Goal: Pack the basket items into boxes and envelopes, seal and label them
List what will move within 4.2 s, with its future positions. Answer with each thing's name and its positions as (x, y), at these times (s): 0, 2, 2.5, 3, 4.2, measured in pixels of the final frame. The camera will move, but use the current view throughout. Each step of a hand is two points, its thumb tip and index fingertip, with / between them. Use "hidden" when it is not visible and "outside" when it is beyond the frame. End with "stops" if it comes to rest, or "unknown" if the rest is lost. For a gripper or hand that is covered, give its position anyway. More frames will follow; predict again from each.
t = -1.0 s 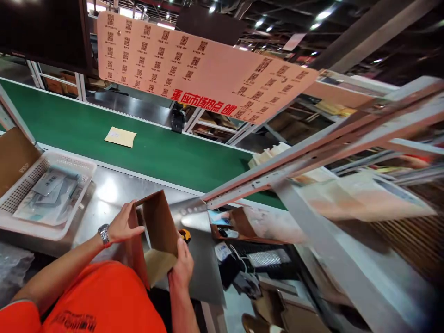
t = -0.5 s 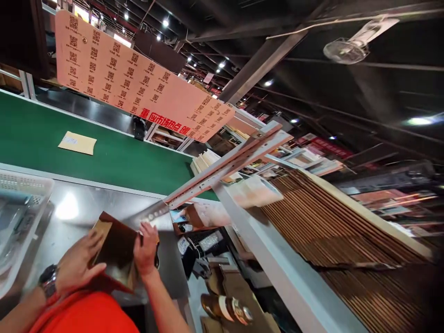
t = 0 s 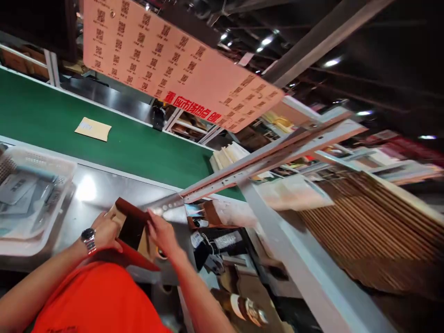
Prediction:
small brown cardboard box: (132, 235) hidden (128, 255) (131, 262) (131, 252)
yellow tape dispenser: (161, 252) (183, 248) (142, 253) (147, 267) (158, 276)
right hand: (150, 223)/(146, 211) (173, 245)/(182, 240) (152, 246)/(148, 246) (154, 251)/(148, 244) (150, 262)/(145, 251)

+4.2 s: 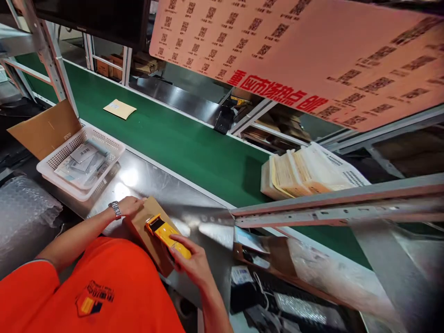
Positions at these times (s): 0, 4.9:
small brown cardboard box: (153, 236) (144, 209)
bunch of flat white product boxes: (84, 164) (75, 162)
clear plastic packets with white label: (85, 154) (59, 161)
left hand: (145, 202)/(137, 212) (57, 171)/(60, 170)
right hand: (168, 247)/(166, 239) (85, 162)/(89, 165)

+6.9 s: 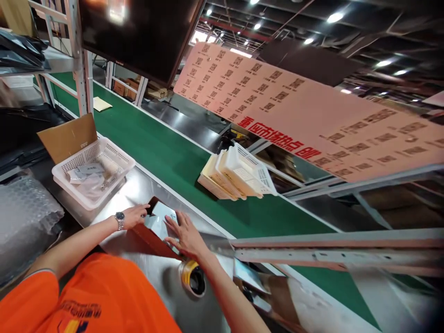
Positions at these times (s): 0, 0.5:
right hand: (166, 234)/(165, 217) (176, 227)/(171, 215)

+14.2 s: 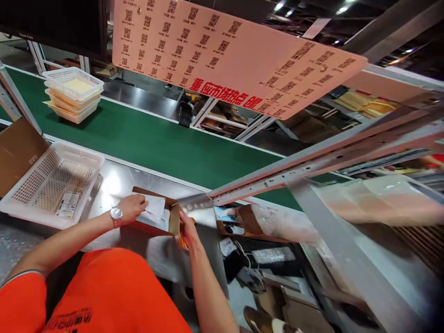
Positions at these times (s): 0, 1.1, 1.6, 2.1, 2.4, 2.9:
small brown cardboard box: (154, 216) (151, 218) (148, 224) (152, 225) (152, 225) (147, 223)
yellow tape dispenser: (183, 242) (183, 242) (183, 242) (183, 242) (183, 242) (193, 235)
left hand: (140, 207)/(144, 204) (140, 221)/(125, 195) (135, 211)/(129, 202) (134, 211)/(138, 196) (134, 209)/(134, 194) (132, 208)/(125, 209)
right hand: (179, 210)/(176, 206) (175, 209)/(168, 213) unknown

